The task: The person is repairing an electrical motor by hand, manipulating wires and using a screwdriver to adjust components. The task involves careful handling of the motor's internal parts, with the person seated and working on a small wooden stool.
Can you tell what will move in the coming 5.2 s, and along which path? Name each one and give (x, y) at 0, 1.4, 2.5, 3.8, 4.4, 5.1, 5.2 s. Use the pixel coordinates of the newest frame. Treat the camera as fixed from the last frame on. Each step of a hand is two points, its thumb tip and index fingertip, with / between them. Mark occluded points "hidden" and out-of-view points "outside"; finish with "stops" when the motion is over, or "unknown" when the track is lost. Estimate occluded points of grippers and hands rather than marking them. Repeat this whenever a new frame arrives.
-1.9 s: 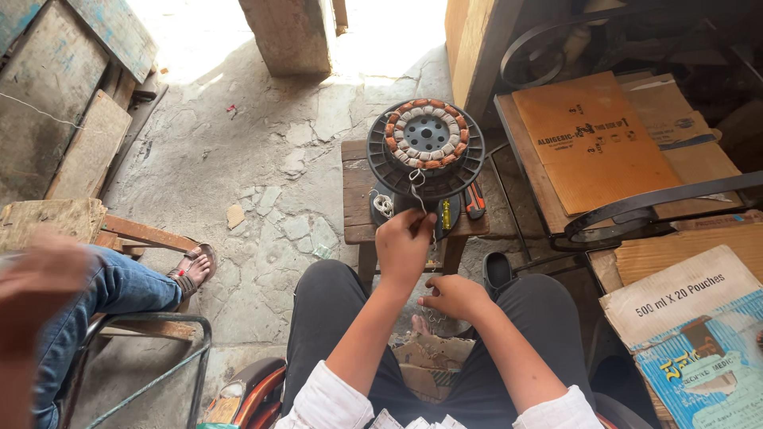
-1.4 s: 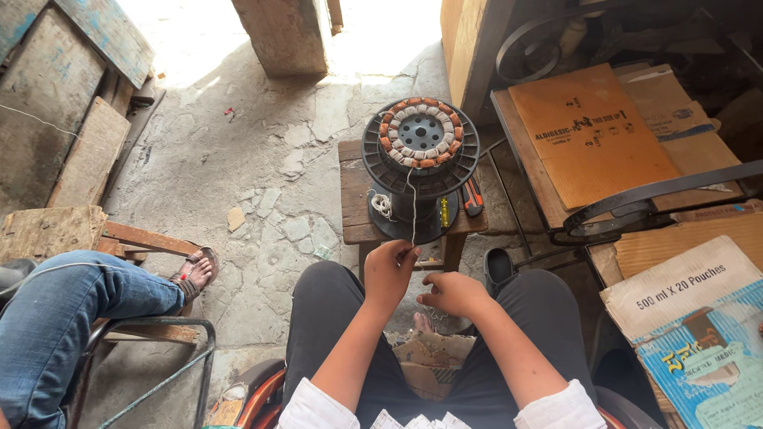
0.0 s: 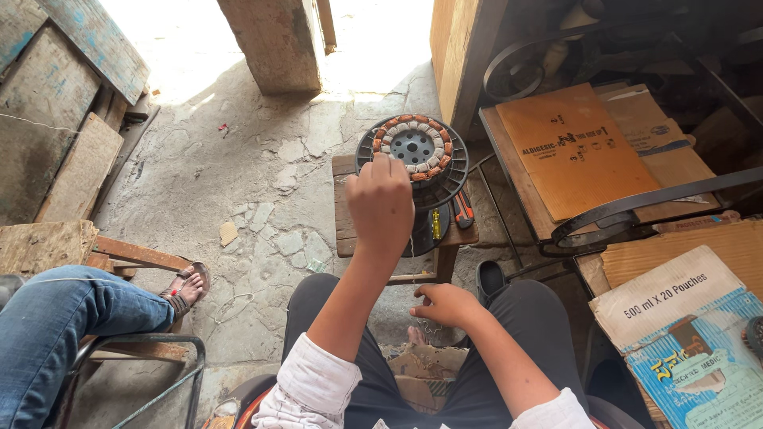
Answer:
white motor lead wires: (411, 236) (410, 219) (407, 196) (419, 197) (420, 208) (415, 205) (415, 204)
left hand: (395, 174)/(395, 177) (407, 184)/(405, 177) (394, 197)/(393, 197) (416, 243)/(418, 229) (411, 240)/(411, 231) (415, 245)/(409, 241) (414, 245)/(409, 241)
right hand: (408, 313)/(415, 293) (405, 315)/(402, 297) (400, 314)/(406, 304) (429, 211)/(429, 210) (422, 244)/(422, 241) (419, 231)/(414, 226) (414, 227)/(411, 227)

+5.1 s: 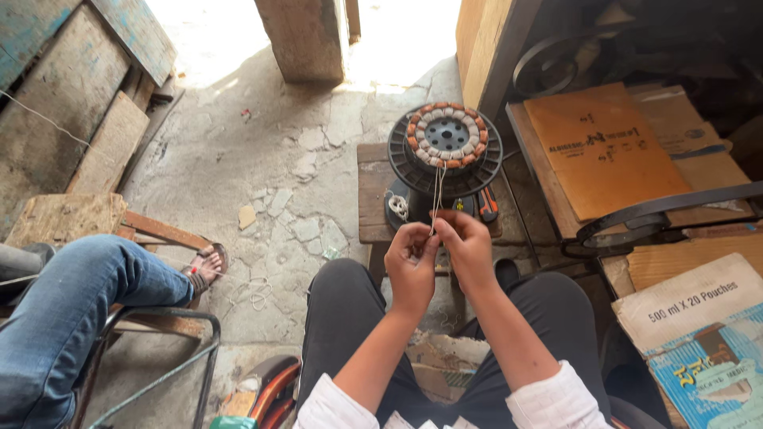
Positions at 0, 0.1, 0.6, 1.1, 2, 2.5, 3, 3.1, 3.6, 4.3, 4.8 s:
left hand: (437, 236)/(431, 232) (435, 236)/(430, 232) (434, 235)/(432, 229) (428, 242)/(425, 241) (431, 245)/(429, 241) (435, 250)/(433, 249) (428, 244)/(428, 243) (430, 247)/(430, 245) (429, 243)/(428, 242) stops
right hand: (440, 223)/(436, 218) (436, 218)/(433, 218) (438, 239)/(442, 242) (440, 235)/(437, 229) (439, 241)/(438, 243) (437, 243)/(436, 239) (433, 259)/(430, 251) (438, 248)/(434, 242) (432, 263)/(430, 253) stops

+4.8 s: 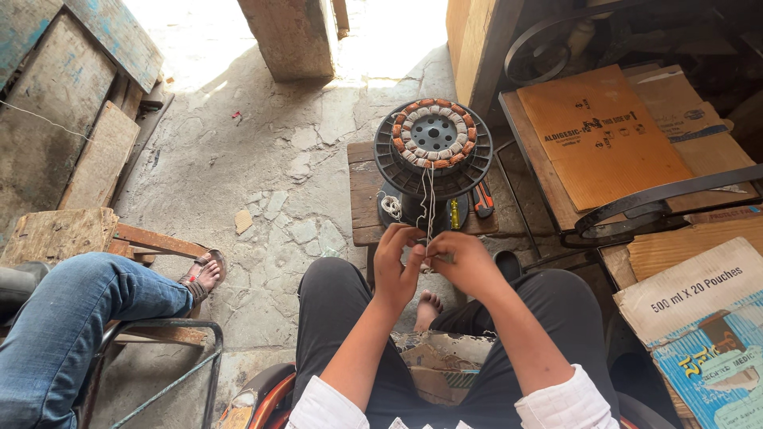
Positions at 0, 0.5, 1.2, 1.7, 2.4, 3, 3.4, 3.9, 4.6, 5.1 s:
right hand: (427, 260)/(427, 252) (434, 241)/(433, 241) (433, 240)/(431, 236) (430, 248)/(431, 234) (427, 254)/(426, 237) (428, 260)/(431, 254) (436, 244)/(430, 240) (434, 253)/(432, 243) (432, 256)/(432, 249) (433, 254)/(432, 250)

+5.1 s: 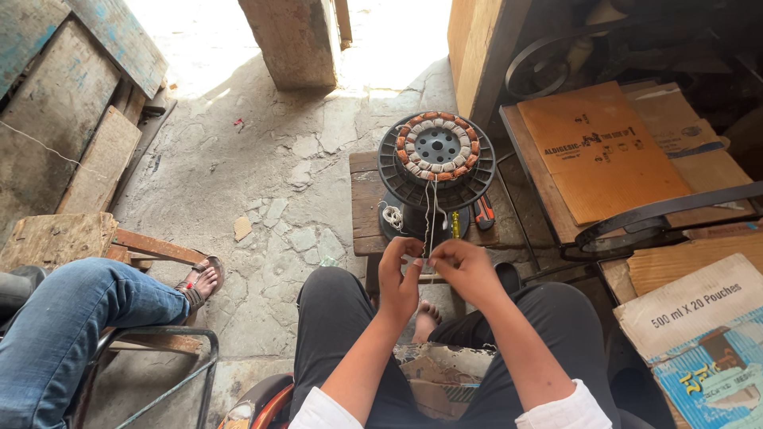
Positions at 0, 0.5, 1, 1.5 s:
right hand: (433, 265)/(432, 261) (433, 253)/(430, 250) (432, 289)/(438, 286) (452, 288)/(453, 278)

